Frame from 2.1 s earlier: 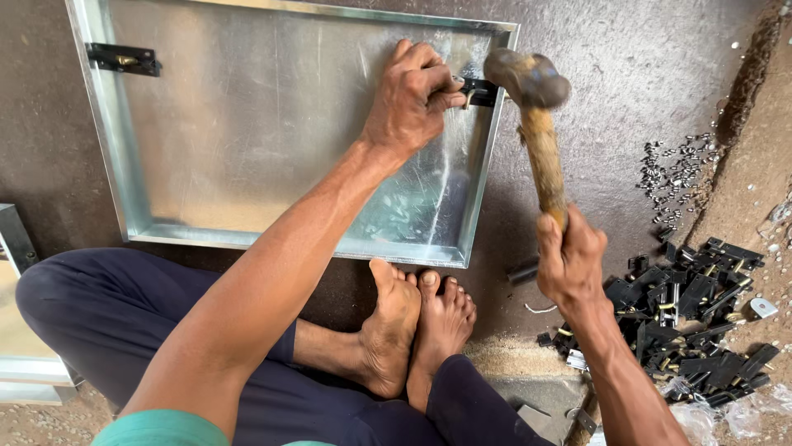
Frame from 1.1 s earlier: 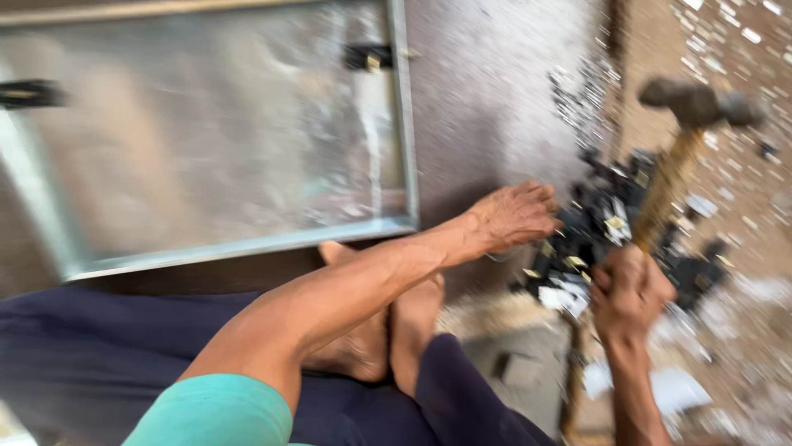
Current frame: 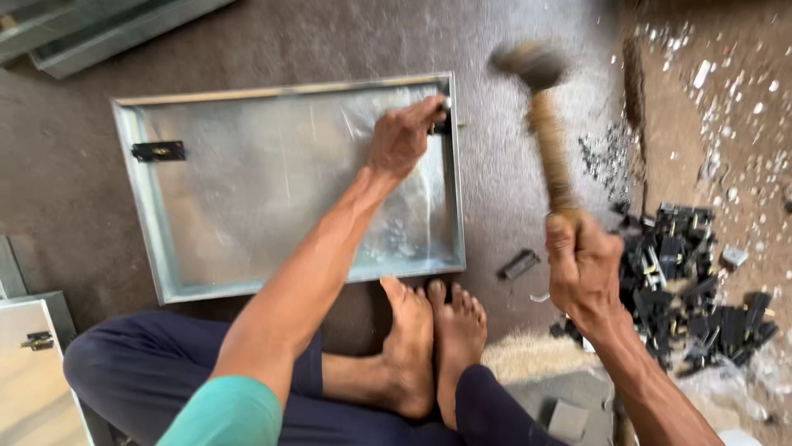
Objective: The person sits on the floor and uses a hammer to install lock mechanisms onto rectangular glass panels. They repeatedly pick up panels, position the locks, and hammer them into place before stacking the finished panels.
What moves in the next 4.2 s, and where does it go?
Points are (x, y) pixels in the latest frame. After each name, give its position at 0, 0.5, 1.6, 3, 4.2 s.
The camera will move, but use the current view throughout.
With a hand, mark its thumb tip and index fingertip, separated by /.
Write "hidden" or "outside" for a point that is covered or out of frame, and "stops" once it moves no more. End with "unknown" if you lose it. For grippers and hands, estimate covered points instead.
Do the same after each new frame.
wooden-handled ball-peen hammer: (549, 146) (616, 176) (487, 140) (544, 264) (442, 177)
rectangular metal panel with two latches: (295, 188) (295, 188) (295, 188) (242, 112) (303, 173)
thin steel punch rod: (442, 105) (586, 246) stops
short thick steel punch: (520, 264) hidden (436, 81) hidden hidden
left hand: (440, 101)/(443, 90) (519, 231)/(493, 192) (420, 82)/(437, 64) (285, 142)/(265, 153) (419, 85)/(394, 57)
right hand: (556, 205)/(553, 232) (609, 232)/(600, 264) (499, 216)/(502, 227) (411, 120)/(422, 103) (496, 241)/(494, 252)

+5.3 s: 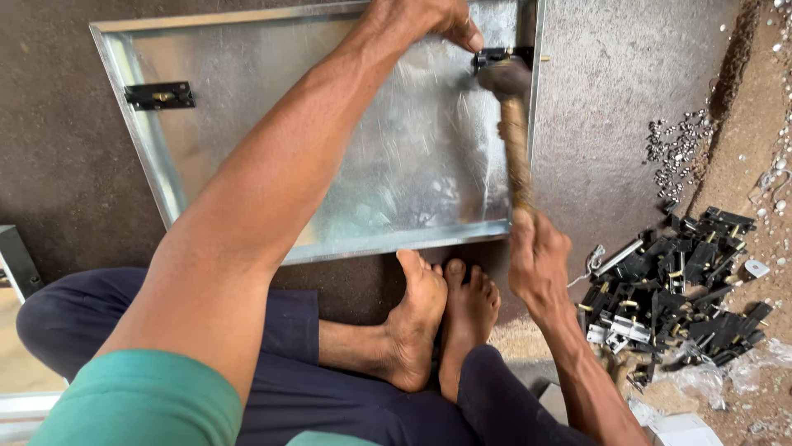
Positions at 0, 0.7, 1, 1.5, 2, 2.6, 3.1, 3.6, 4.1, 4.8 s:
wooden-handled ball-peen hammer: (515, 146) (745, 221) outside outside (702, 247) (685, 175) (585, 152) (545, 132) (534, 170) (630, 281)
rectangular metal panel with two latches: (328, 130) (315, 118) (341, 126) (341, 126) (341, 126) (341, 126) (341, 126) (341, 126) (341, 126) (325, 119)
thin steel punch rod: (619, 256) (619, 256) (602, 223) (565, 149) (511, 42) (495, 39) outside hidden hidden hidden
left hand: (457, 45)/(454, 27) (498, 104)/(521, 79) (605, 245)/(622, 228) (607, 257)/(622, 239) (506, 60)/(516, 21) (492, 39)/(499, 40) outside (479, 28)/outside (478, 36)/outside (487, 49)/(451, 19)
right hand: (529, 223)/(523, 246) (681, 300)/(641, 304) (736, 363)/(677, 352) (705, 332)/(651, 327) (638, 314)/(602, 315) (648, 289)/(602, 291) (571, 231)/(551, 257) (561, 196)/(542, 222) (555, 246)/(538, 268) (507, 227)/(513, 202)

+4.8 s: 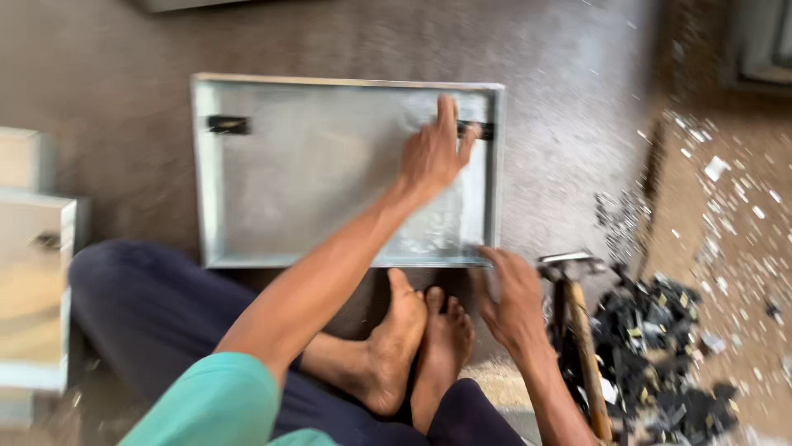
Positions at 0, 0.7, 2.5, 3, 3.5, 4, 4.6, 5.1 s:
rectangular metal panel with two latches: (346, 173) (25, 201) hidden hidden hidden hidden hidden hidden
rectangular shiny metal panel: hidden hidden hidden (437, 177) (345, 158) stops
black sliding latch with brass bolt: hidden hidden hidden hidden (661, 341) (526, 313) (432, 199) (428, 206)
left hand: (470, 141)/(445, 120) (74, 284)/(92, 272) unknown
right hand: (485, 275)/(490, 255) (356, 244)/(351, 220) (592, 259)/(599, 246) (569, 306)/(565, 296) (644, 353)/(665, 343) (542, 308)/(549, 298) (598, 265)/(602, 257) (593, 234)/(593, 229)

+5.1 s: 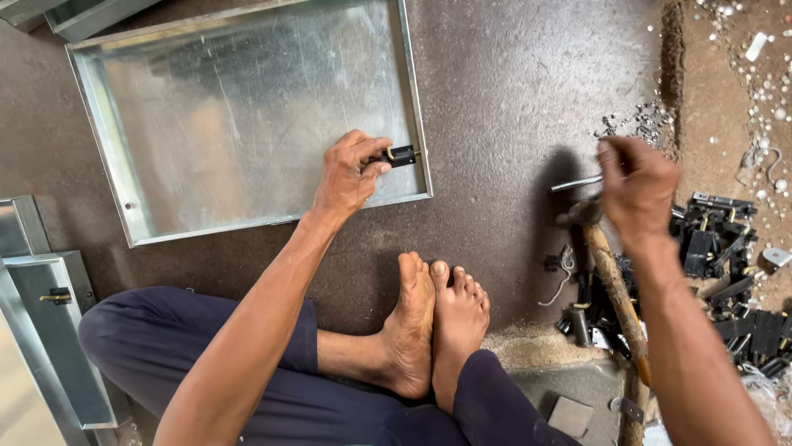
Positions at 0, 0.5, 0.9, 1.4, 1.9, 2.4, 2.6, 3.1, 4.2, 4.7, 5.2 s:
wooden-handled ball-peen hammer: (609, 273) (609, 273) (609, 273) (609, 273) (609, 273) (637, 266) (561, 282) (599, 260) (507, 114) (521, 121) (618, 291)
black sliding latch with brass bolt: (396, 156) (409, 168) (411, 167) (415, 171) (447, 155) (444, 156) (438, 156) (436, 159) (440, 157) stops
thin steel punch rod: (575, 185) (575, 185) (575, 185) (575, 185) (575, 185) (575, 185) (575, 185) (575, 185) (575, 185) (575, 185) (608, 172)
left hand: (389, 169)/(392, 146) (400, 172)/(404, 161) (407, 185)/(406, 162) (405, 184)/(403, 167) (437, 171)/(433, 155) (441, 166)/(430, 159) (439, 169)/(427, 157) (433, 169)/(419, 157) (431, 166)/(425, 157) (434, 167)/(430, 154) (579, 175)/(595, 164)
right hand: (597, 148)/(597, 142) (444, 195)/(442, 182) (456, 182)/(451, 169) (435, 180)/(448, 168) (464, 171)/(475, 169) (652, 306)/(681, 308) (577, 320)/(612, 323) (572, 339)/(571, 324) (455, 181)/(480, 173) (486, 187)/(500, 196) (580, 352)/(574, 353)

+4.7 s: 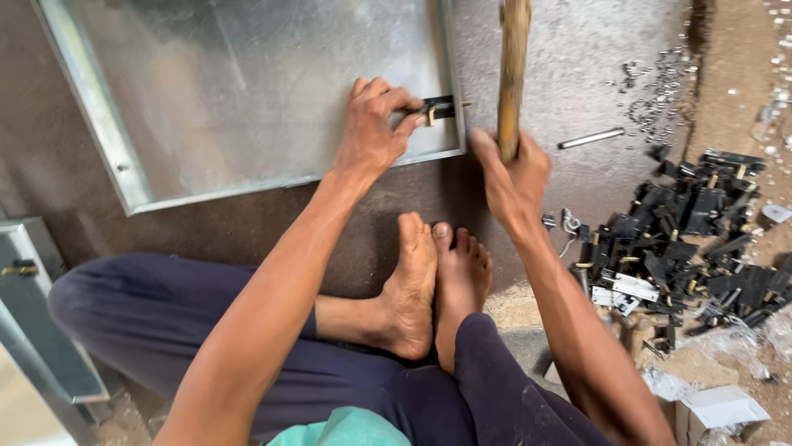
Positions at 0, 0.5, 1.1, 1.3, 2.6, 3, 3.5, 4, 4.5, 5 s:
wooden-handled ball-peen hammer: (512, 68) (598, 244) (587, 161) (784, 190) (694, 267) (534, 203) (493, 154) (528, 186) (574, 263) (574, 263)
thin steel punch rod: (590, 138) (594, 125) (433, 85) (440, 76) (536, 313) stops
short thick steel punch: (574, 279) (574, 279) (574, 279) (574, 279) hidden (434, 80) (438, 85) (443, 83) (493, 225) (493, 225)
left hand: (420, 120)/(415, 105) (564, 129)/(580, 117) (432, 89)/(441, 72) (433, 88)/(442, 70) (549, 241)/(579, 220) (424, 84)/(439, 63) (432, 91)/(447, 71) (436, 99)/(452, 71) (423, 148)/(408, 113) (415, 170)/(394, 108)
right hand: (475, 142)/(488, 151) (560, 303)/(553, 304) (588, 260)/(569, 269) (620, 222)/(585, 230) (659, 327)/(624, 341) (546, 267)/(531, 291) (525, 220)/(519, 244) (536, 249)/(532, 259) (618, 169)/(628, 160) (645, 130)/(635, 136)

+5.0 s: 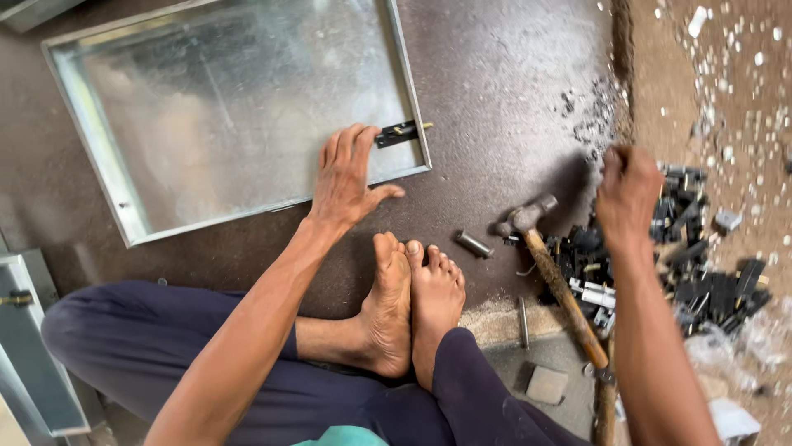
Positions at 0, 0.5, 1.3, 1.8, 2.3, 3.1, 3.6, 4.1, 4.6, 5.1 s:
wooden-handled ball-peen hammer: (551, 273) (547, 273) (541, 273) (462, 199) (464, 182) (450, 182) (441, 178) (503, 197) (617, 209) (544, 194)
rectangular shiny metal panel: (241, 114) (237, 111) (224, 127) (213, 129) (178, 110) stops
black sliding latch with brass bolt: (396, 134) (396, 134) (396, 134) (396, 134) (396, 134) (396, 134) (396, 134) (396, 134) (396, 134) (393, 102)
left hand: (395, 195)/(372, 141) (369, 188)/(355, 175) (374, 185)/(363, 173) (380, 183)/(372, 173) (381, 180)/(374, 168) (390, 88)/(378, 80) (388, 96)/(379, 95) (398, 112)/(384, 100) (402, 119)/(380, 104) (414, 100)/(386, 96)
right hand: (607, 150)/(599, 156) (491, 162)/(491, 158) (543, 300)/(579, 286) (485, 263)/(486, 268) (470, 241)/(471, 257) (462, 240)/(464, 249) (478, 234)/(474, 240) (505, 251)/(500, 266) (523, 265)/(511, 261) (554, 256)/(561, 274)

